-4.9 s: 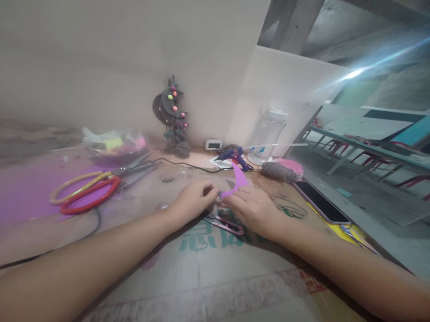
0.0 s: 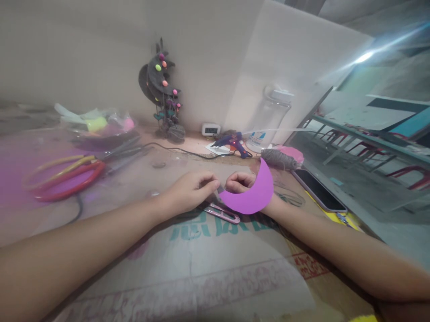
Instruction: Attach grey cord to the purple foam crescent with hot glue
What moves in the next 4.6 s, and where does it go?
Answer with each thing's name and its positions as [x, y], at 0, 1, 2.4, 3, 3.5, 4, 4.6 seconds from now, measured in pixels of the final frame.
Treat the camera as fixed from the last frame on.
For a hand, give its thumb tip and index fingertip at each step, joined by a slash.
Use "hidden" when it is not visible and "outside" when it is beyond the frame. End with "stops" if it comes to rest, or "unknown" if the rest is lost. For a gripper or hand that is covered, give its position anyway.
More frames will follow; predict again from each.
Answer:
purple foam crescent: [260, 194] [255, 165] [252, 162] [252, 164] [252, 163] [255, 161] [256, 161]
grey cord: [221, 190] [216, 174] [219, 178] [222, 182] [223, 183] [222, 178] [222, 176]
left hand: [220, 183]/[218, 193] [212, 168]/[216, 173] [219, 184]/[220, 173] [220, 185]/[222, 177] [219, 184]/[222, 180] [218, 174]/[216, 181] [216, 175]/[215, 180]
right hand: [226, 183]/[229, 188] [229, 181]/[234, 196] [231, 180]/[233, 194] [228, 183]/[229, 194] [229, 183]/[230, 196] [229, 180]/[233, 194] [230, 178]/[232, 193]

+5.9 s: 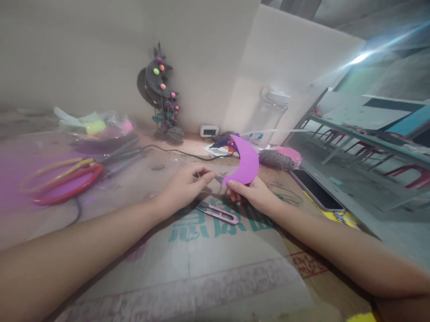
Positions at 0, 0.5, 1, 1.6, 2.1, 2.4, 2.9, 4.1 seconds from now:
purple foam crescent: [249, 163] [231, 158] [232, 160] [213, 167] [210, 151] [211, 152] [211, 153] [198, 150]
pink thread snips: [218, 212] [215, 212] [228, 194] [239, 175] [232, 176] [233, 180] [228, 179] [228, 178]
left hand: [214, 174]/[213, 181] [210, 172]/[207, 182] [211, 174]/[207, 184] [222, 184]/[217, 192] [216, 179]/[211, 186] stops
right hand: [227, 182]/[229, 195] [219, 218]/[223, 205] [229, 200]/[222, 193] [232, 178]/[229, 180] [235, 180]/[225, 173] [232, 183]/[224, 171] [230, 185]/[224, 174] [231, 184]/[226, 174]

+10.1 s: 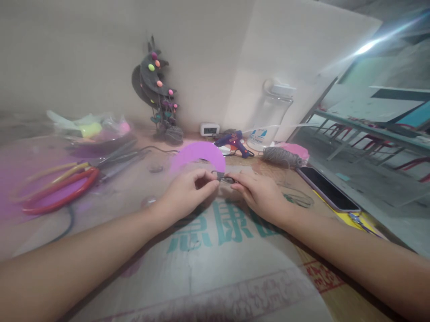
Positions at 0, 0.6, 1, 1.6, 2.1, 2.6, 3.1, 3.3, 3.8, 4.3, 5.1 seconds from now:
purple foam crescent: [200, 150] [196, 148] [195, 149] [200, 148] [221, 155] [243, 151] [245, 155] [238, 169] [220, 223] [213, 223] [209, 210]
pink thread snips: [230, 180] [230, 179] [229, 181] [234, 177] [253, 174] [249, 181] [257, 182] [258, 189] [248, 228] [236, 232] [221, 247]
grey cord: [219, 175] [218, 175] [218, 175] [218, 174] [221, 185] [220, 177] [219, 178] [218, 182] [219, 188] [217, 184] [211, 175]
left hand: [217, 183]/[215, 190] [216, 182]/[215, 188] [216, 183]/[214, 190] [216, 183]/[214, 189] [219, 197]/[219, 202] [218, 178]/[218, 186] [216, 177]/[214, 188] [217, 176]/[213, 188] [219, 177]/[211, 192] [217, 173]/[209, 188] [211, 165]/[203, 177]
right hand: [233, 186]/[227, 177] [232, 186]/[227, 177] [232, 186]/[227, 178] [235, 181]/[230, 172] [238, 174]/[240, 181] [234, 182]/[231, 182] [242, 177]/[243, 181] [243, 186]/[240, 185] [245, 204]/[235, 208] [236, 211]/[229, 210] [224, 254]/[227, 231]

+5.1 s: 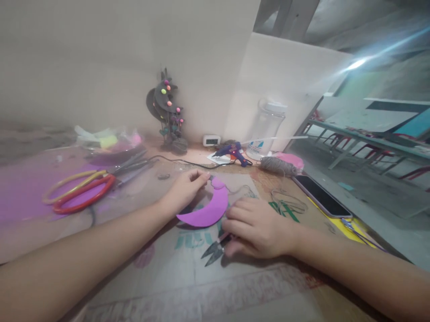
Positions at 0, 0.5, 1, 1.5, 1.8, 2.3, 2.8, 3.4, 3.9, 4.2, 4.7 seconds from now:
blue hot glue gun: [232, 151] [232, 151] [232, 149] [252, 157] [252, 180] [247, 189] stops
right hand: [224, 249]/[227, 230] [241, 160]/[244, 151] [233, 159]/[236, 159] [245, 169]/[242, 170] [244, 188]/[245, 193] [242, 195]/[247, 196] [240, 195]/[246, 194] [239, 195]/[247, 195] [239, 195]/[247, 197] [239, 195]/[245, 195] [239, 194]/[244, 192]

